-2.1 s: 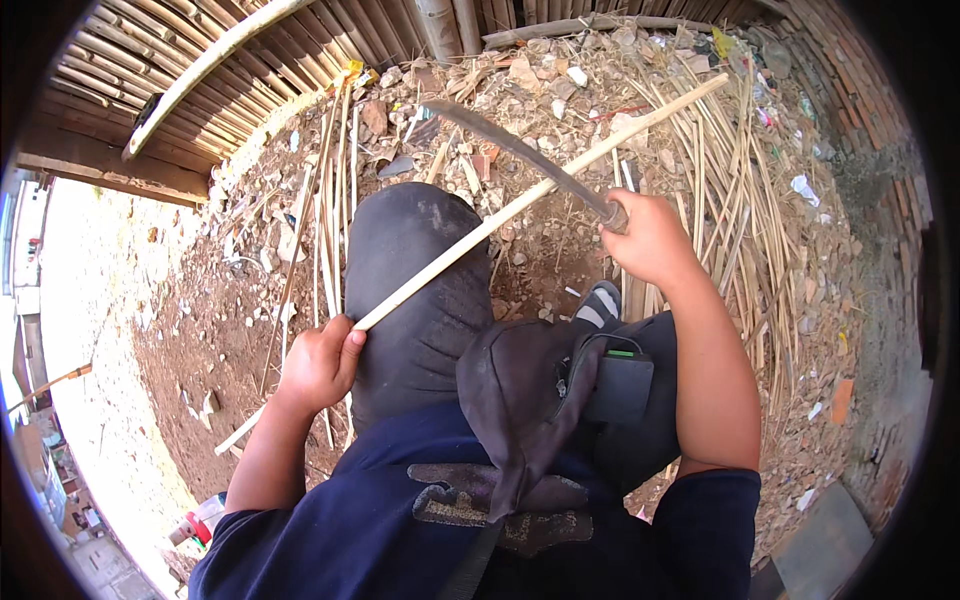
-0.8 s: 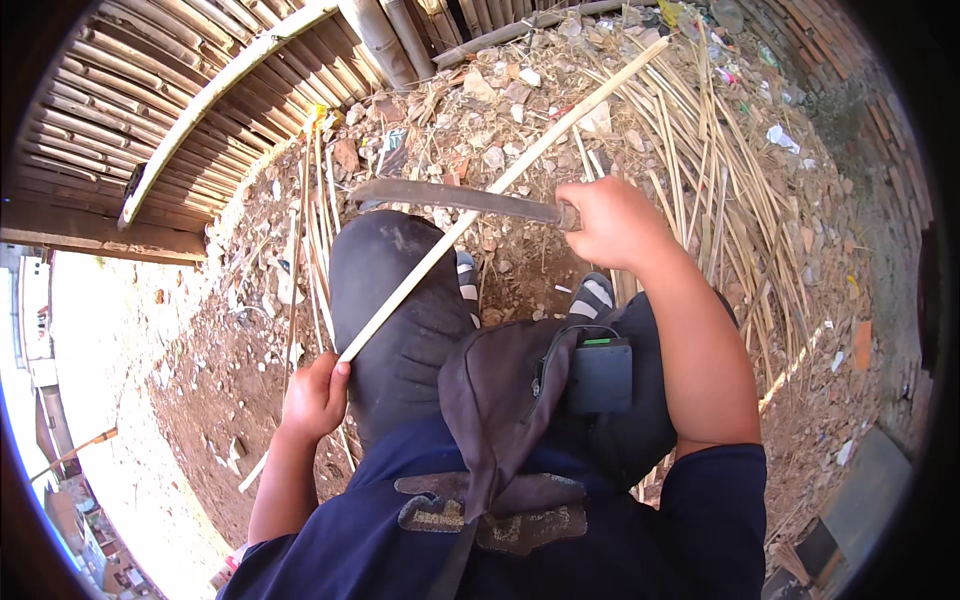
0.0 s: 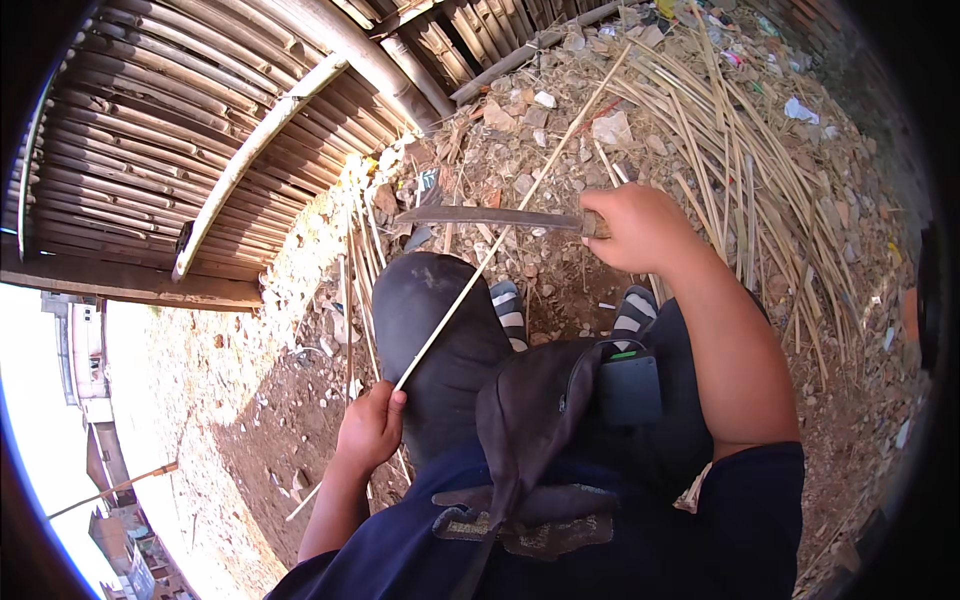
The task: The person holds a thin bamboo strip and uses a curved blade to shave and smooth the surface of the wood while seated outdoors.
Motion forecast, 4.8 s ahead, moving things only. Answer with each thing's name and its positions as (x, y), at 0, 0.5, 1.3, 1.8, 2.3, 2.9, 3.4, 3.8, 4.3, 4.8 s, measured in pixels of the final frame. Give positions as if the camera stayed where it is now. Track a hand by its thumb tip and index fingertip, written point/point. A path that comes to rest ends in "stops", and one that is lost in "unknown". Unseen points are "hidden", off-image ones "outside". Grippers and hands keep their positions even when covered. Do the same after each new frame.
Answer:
long thin bamboo strip: (470, 285) (470, 275) (475, 282) (477, 288) (479, 286) (491, 288) (489, 290) (492, 278) (472, 230) (466, 251)
curved machete blade: (499, 217) (523, 174) (544, 146) (533, 159) (498, 220) (576, 135) (574, 134) (583, 118) (536, 127) (526, 158)
left hand: (401, 393)/(389, 403) (402, 391)/(391, 399) (404, 390)/(389, 397) (402, 388)/(387, 394) (404, 391)/(387, 395) (403, 383)/(386, 390) (402, 380)/(384, 388) (398, 379)/(384, 388) (393, 375)/(385, 387) (393, 385)/(384, 398)
right hand: (598, 241)/(596, 213) (598, 234)/(597, 216) (607, 212)/(605, 194) (611, 218)/(610, 203) (599, 241)/(594, 221) (635, 205)/(634, 196) (638, 202)/(637, 180) (641, 193)/(639, 181) (610, 208)/(611, 180) (608, 211)/(609, 186)

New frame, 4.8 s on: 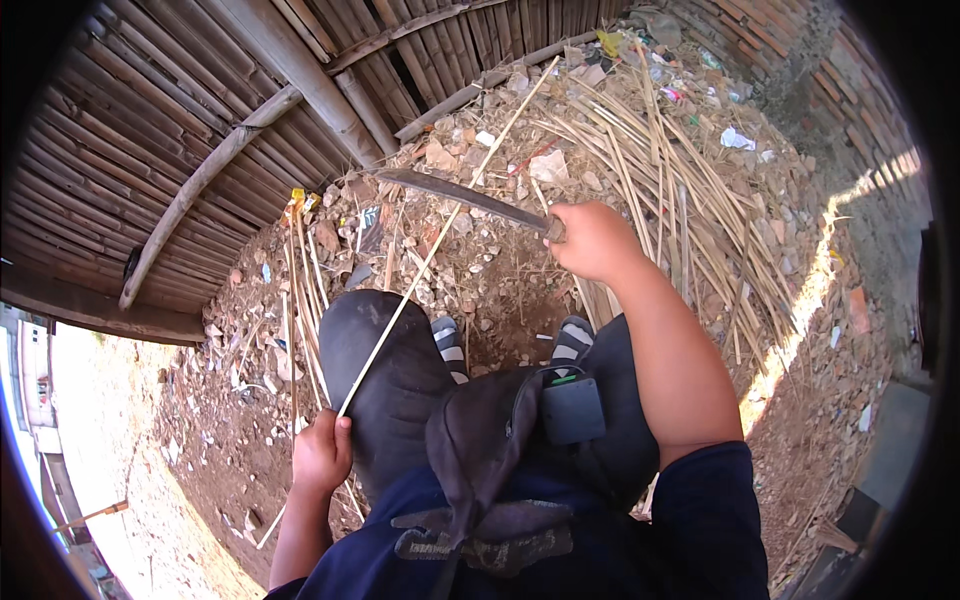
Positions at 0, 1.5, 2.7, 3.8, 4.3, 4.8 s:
long thin bamboo strip: (413, 286) (428, 309) (424, 305) (428, 312) stops
curved machete blade: (473, 198) (447, 262) (487, 184) (505, 182) (482, 207) (478, 200)
right hand: (549, 248)/(551, 224) (537, 279)/(538, 252) (558, 250)/(561, 227) (561, 250)/(569, 229) (552, 260)/(556, 231) (562, 258)/(561, 233)

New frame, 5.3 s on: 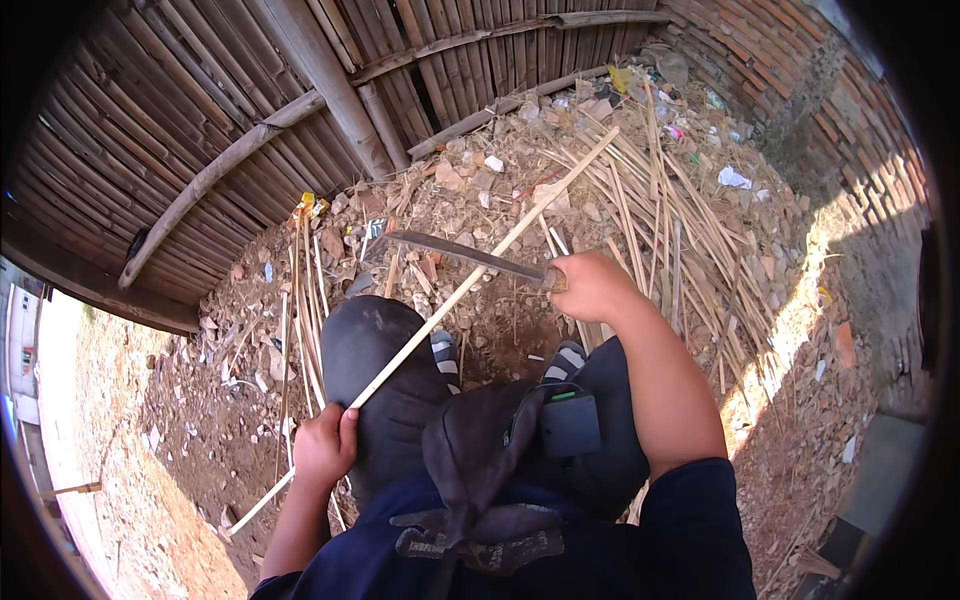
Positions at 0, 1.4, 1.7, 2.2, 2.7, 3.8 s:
curved machete blade: (477, 256) (484, 250) (543, 186) (538, 189) (528, 196) (471, 262)
right hand: (556, 297)/(559, 274) (564, 291)/(567, 270) (589, 259)/(591, 243) (591, 259)/(594, 236) (581, 264)/(587, 244) (556, 291)/(557, 267)

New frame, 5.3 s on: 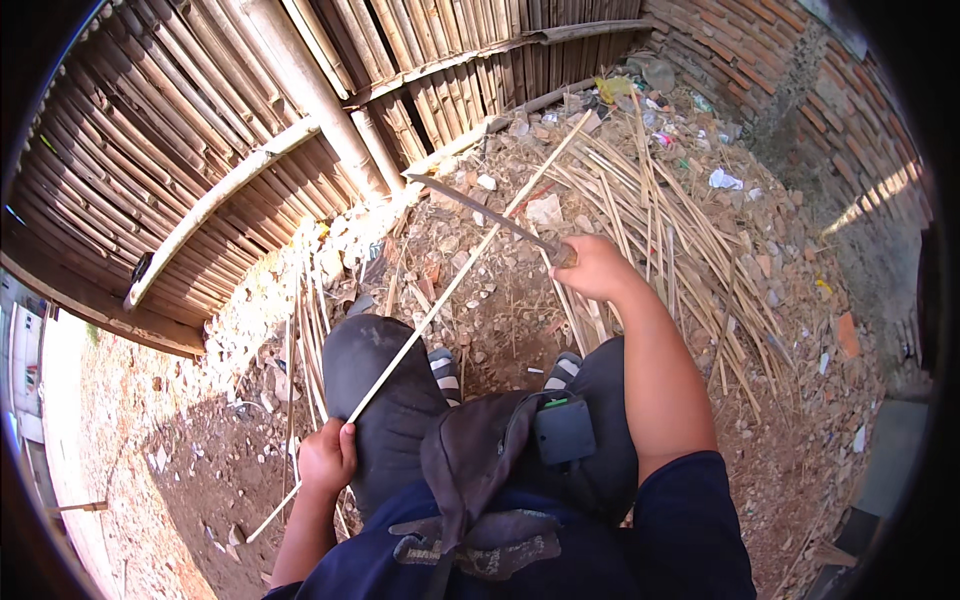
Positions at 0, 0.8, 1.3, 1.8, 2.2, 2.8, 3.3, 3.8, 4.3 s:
curved machete blade: (490, 214) (462, 273) (464, 269) (459, 275) (469, 260) (469, 260) (485, 233) (484, 237) (481, 241)
right hand: (551, 283)/(554, 264) (545, 301)/(547, 281) (543, 307)/(544, 281) (539, 309)/(541, 286) (544, 298)/(542, 272) (544, 299)/(545, 277) (552, 289)/(555, 271) stops

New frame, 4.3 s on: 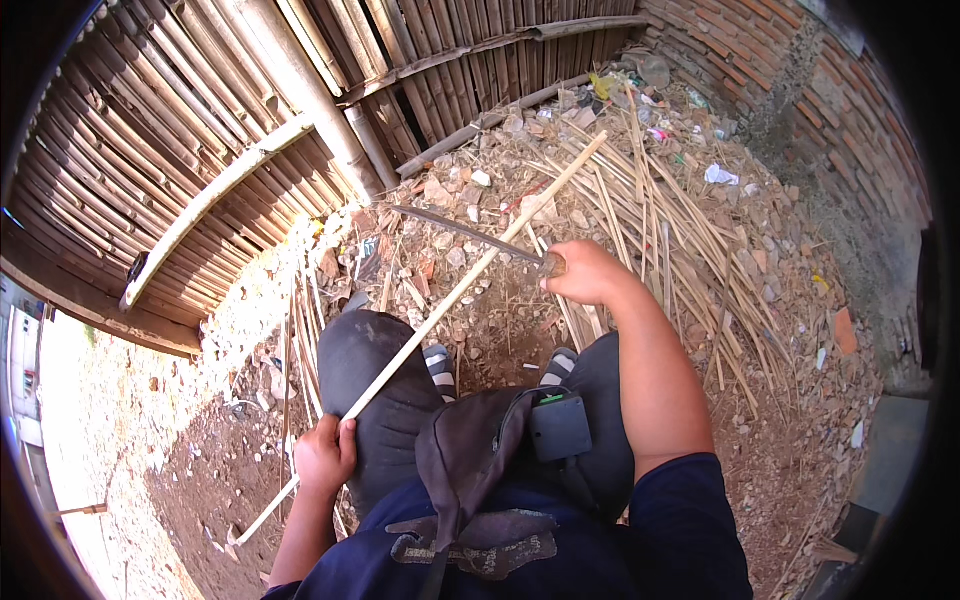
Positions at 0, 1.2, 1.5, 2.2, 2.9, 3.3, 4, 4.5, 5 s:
curved machete blade: (477, 235) (506, 211) (464, 247) (492, 206) (460, 255) (447, 261) (494, 214) (465, 245) (447, 262)
right hand: (546, 286)/(552, 267) (555, 276)/(557, 259) (542, 291)/(539, 270) (553, 269)/(560, 247) (541, 290)/(546, 269) (532, 287)/(534, 264) (546, 276)/(550, 254) (538, 289)/(536, 266) (530, 300)/(528, 272)

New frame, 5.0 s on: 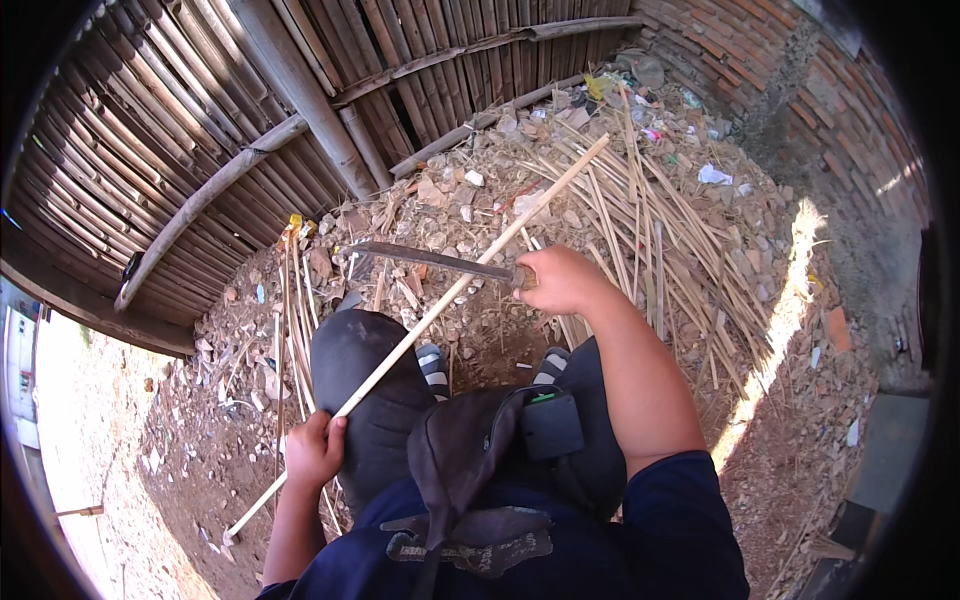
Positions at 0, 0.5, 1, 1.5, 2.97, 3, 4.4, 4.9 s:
curved machete blade: (439, 261) (478, 216) (461, 229) (461, 229) (460, 241) (451, 251) (531, 201) (500, 183)
right hand: (523, 299)/(521, 271) (539, 274)/(544, 246) (535, 284)/(535, 256) (535, 282)/(536, 253) (534, 287)/(536, 258) (534, 291)/(534, 262) (549, 260)/(551, 248) (548, 257)/(562, 233)

